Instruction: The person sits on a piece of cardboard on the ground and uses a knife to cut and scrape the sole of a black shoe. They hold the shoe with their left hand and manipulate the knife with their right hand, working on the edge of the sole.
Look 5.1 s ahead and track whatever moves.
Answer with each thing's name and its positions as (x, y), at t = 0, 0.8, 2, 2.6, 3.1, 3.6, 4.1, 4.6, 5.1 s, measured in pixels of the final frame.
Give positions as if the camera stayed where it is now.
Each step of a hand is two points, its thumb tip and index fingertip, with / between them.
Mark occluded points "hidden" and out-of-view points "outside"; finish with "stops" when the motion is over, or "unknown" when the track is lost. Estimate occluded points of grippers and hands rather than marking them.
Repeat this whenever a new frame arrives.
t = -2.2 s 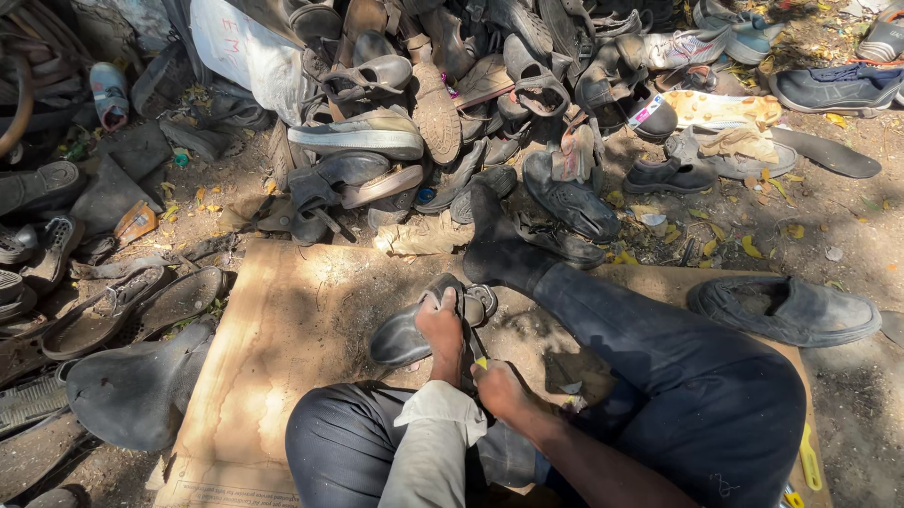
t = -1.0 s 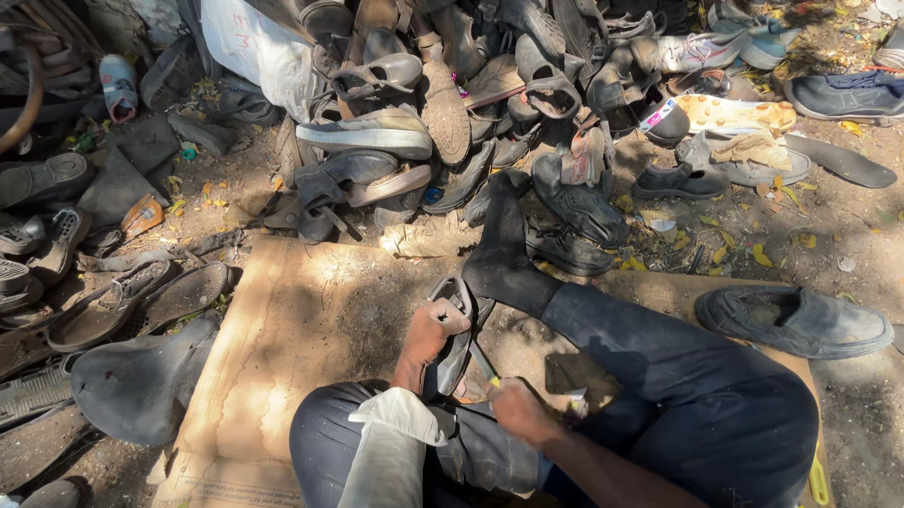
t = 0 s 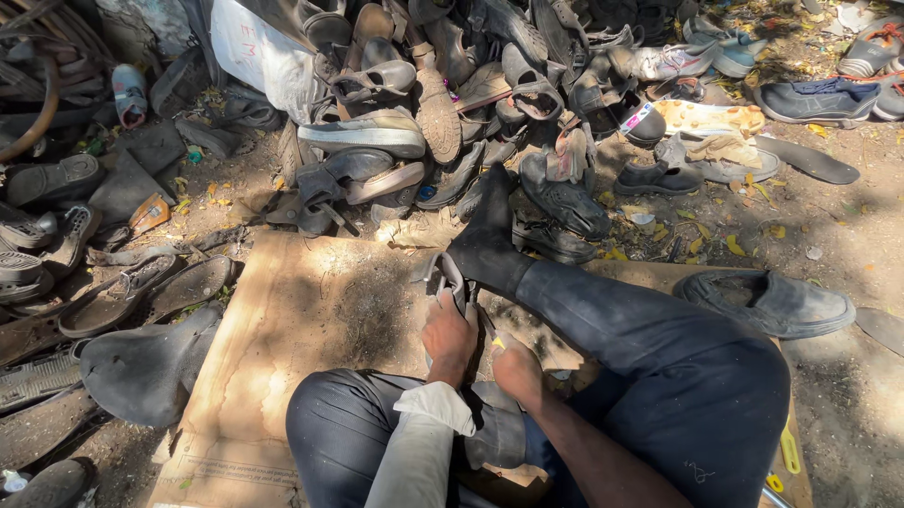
yellow-handled knife: (492, 332) (492, 362) (479, 404) (574, 271) (641, 314) (440, 268) (458, 342) (461, 368) (479, 360)
black shoe upper: (449, 296) (456, 295) (429, 317) (406, 303) (413, 299) (400, 284) (404, 299) (401, 341) (636, 315)
black insole: hidden hidden (479, 316) (541, 294) hidden hidden hidden hidden hidden
left hand: (473, 307)/(451, 298) (470, 303)/(448, 290) (409, 308)/(412, 315) (436, 298)/(416, 273) (438, 278)/(425, 279) (436, 271)/(426, 280) (415, 276)/(405, 283) (378, 310)/(370, 315) (606, 371)/(605, 340)
right hand: (497, 349)/(500, 335) (495, 372)/(508, 383) (481, 433)/(474, 432) (568, 316)/(581, 308) (632, 343)/(631, 317) (460, 285)/(452, 276) (474, 349)/(465, 342) (484, 369)/(478, 373) (500, 377)/(488, 357)

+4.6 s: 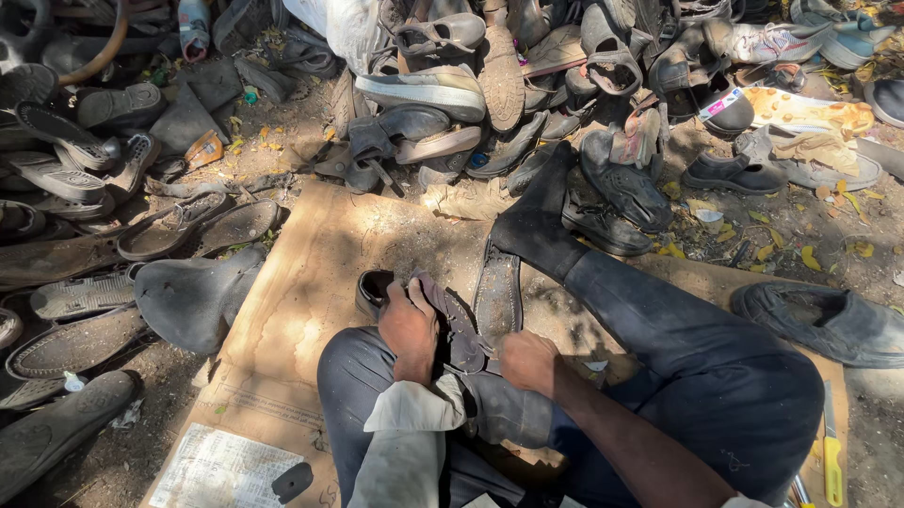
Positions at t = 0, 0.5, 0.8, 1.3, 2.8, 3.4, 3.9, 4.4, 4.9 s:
yellow-handled knife: (487, 349) (507, 343) (545, 324) (544, 303) (536, 274) (545, 296) (509, 297) (484, 281) (494, 328)
black shoe upper: (431, 313) (692, 324) hidden hidden hidden hidden hidden hidden hidden
black stitched shoe sole: (497, 296) (497, 296) (503, 307) (499, 316) hidden hidden hidden hidden hidden
tan sandal sole: (439, 144) (439, 144) (439, 144) (439, 144) (437, 255) (478, 276) stops
left hand: (413, 279)/(403, 284) (648, 377)/(653, 345) (515, 317)/(491, 308) (479, 325)/(492, 338) (471, 286)/(447, 283) (485, 298)/(482, 294) (476, 288)/(473, 284) (473, 285)/(469, 284) (475, 277)/(474, 278)
right hand: (510, 353)/(504, 356) (526, 364)/(516, 341) (552, 345)/(558, 331) (553, 331)/(557, 307) (540, 299)/(541, 275) (549, 333)/(552, 302) (525, 318)/(524, 308) (499, 301)/(501, 304) (499, 352)/(509, 352)

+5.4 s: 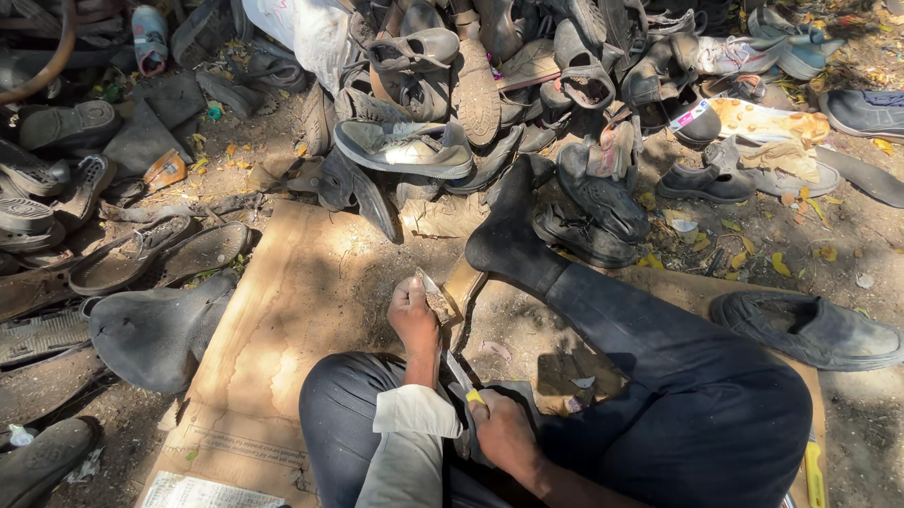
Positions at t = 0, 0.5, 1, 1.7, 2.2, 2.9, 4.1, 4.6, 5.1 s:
yellow-handled knife: (465, 382) (488, 308) (464, 314) (442, 317) (436, 327) (425, 371) (487, 335) (479, 315) (478, 294)
tan sandal sole: (458, 299) (459, 317) (465, 314) (460, 299) (452, 303) (445, 330) (452, 302) (450, 291) (457, 294)
left hand: (418, 283)/(427, 283) (444, 306)/(419, 291) (443, 299)/(431, 302) (425, 302)/(417, 309) (410, 303)/(406, 304) (337, 299)/(338, 299) (423, 309)/(409, 304) (441, 301)/(419, 315) (432, 297)/(432, 312)
right hand: (476, 397)/(478, 401) (499, 328)/(498, 310) (466, 333)/(459, 303) (455, 339)/(454, 333) (443, 343)/(428, 323) (445, 390)/(434, 364) (494, 354)/(496, 340) (488, 336)/(489, 318) (499, 323)/(491, 294)

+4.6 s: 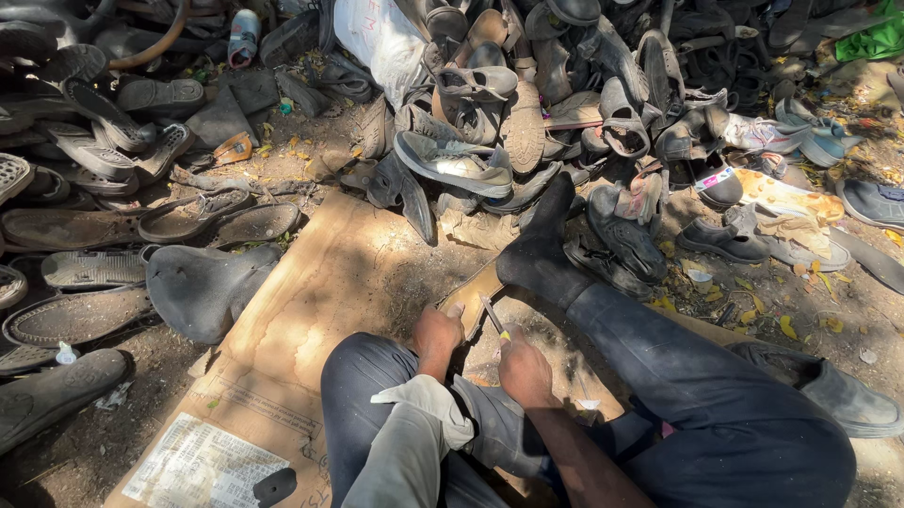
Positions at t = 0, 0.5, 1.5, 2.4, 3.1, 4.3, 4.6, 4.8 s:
yellow-handled knife: (497, 323) (497, 305) (493, 290) (490, 291) (527, 317) (510, 322) stops
tan sandal sole: (470, 301) (476, 304) (476, 297) (474, 295) (478, 296) (489, 318) stops
left hand: (461, 307)/(436, 319) (453, 303)/(449, 317) (456, 294)/(447, 312) (456, 293)/(448, 310) (470, 310)/(476, 284) (484, 313)/(488, 298) stops
right hand: (504, 343)/(506, 327) (513, 336)/(510, 308) (506, 300)/(504, 296) (504, 295)/(502, 290) (538, 332)/(535, 317) (522, 342)/(520, 333) stops

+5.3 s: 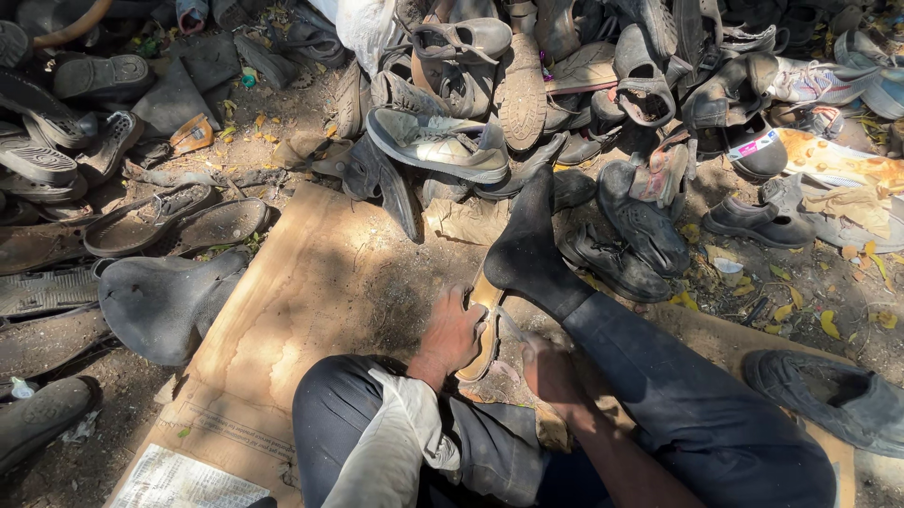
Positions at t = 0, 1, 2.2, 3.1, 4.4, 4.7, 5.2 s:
yellow-handled knife: (514, 330) (510, 356) (501, 346) (517, 373) stops
tan sandal sole: (482, 327) (482, 333) (486, 325) (494, 332) (497, 329) stops
left hand: (476, 333)/(480, 311) (476, 314)/(474, 308) (482, 328)/(475, 338) (482, 328)/(484, 340) (502, 376)/(502, 360) stops
right hand: (523, 349)/(519, 333) (525, 362)/(523, 357) (515, 356)/(513, 353) (532, 390)/(531, 396) (535, 391)/(538, 392) (522, 375)/(525, 373) (526, 382)/(534, 388)

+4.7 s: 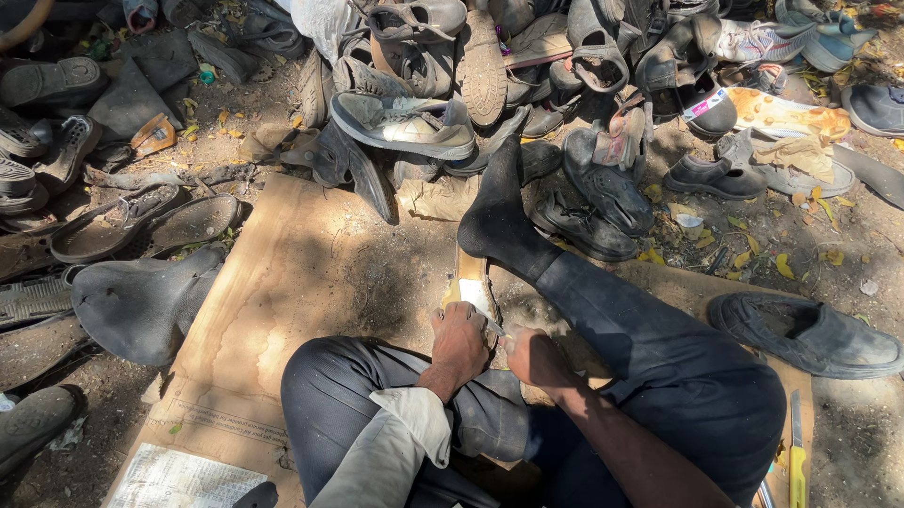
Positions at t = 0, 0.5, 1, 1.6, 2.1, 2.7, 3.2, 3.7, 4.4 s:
yellow-handled knife: (497, 330) (503, 332) (521, 365) (515, 383) (481, 391) (479, 387) (477, 291) (489, 309) (465, 319)
left hand: (482, 343)/(483, 327) (486, 344)/(487, 326) (484, 323)/(482, 325) (503, 322)/(499, 320) (495, 316)/(497, 320) (482, 303)/(447, 289) (465, 303)/(454, 304) (458, 300)/(454, 304) (423, 312)/(425, 310)
right hand: (505, 338)/(508, 336) (508, 344)/(517, 350) (540, 375)/(542, 387) (508, 372)/(507, 390) (483, 367)/(475, 371) (471, 373)/(467, 384) (496, 301)/(491, 289) (495, 322)/(492, 318) (498, 342)/(496, 342)

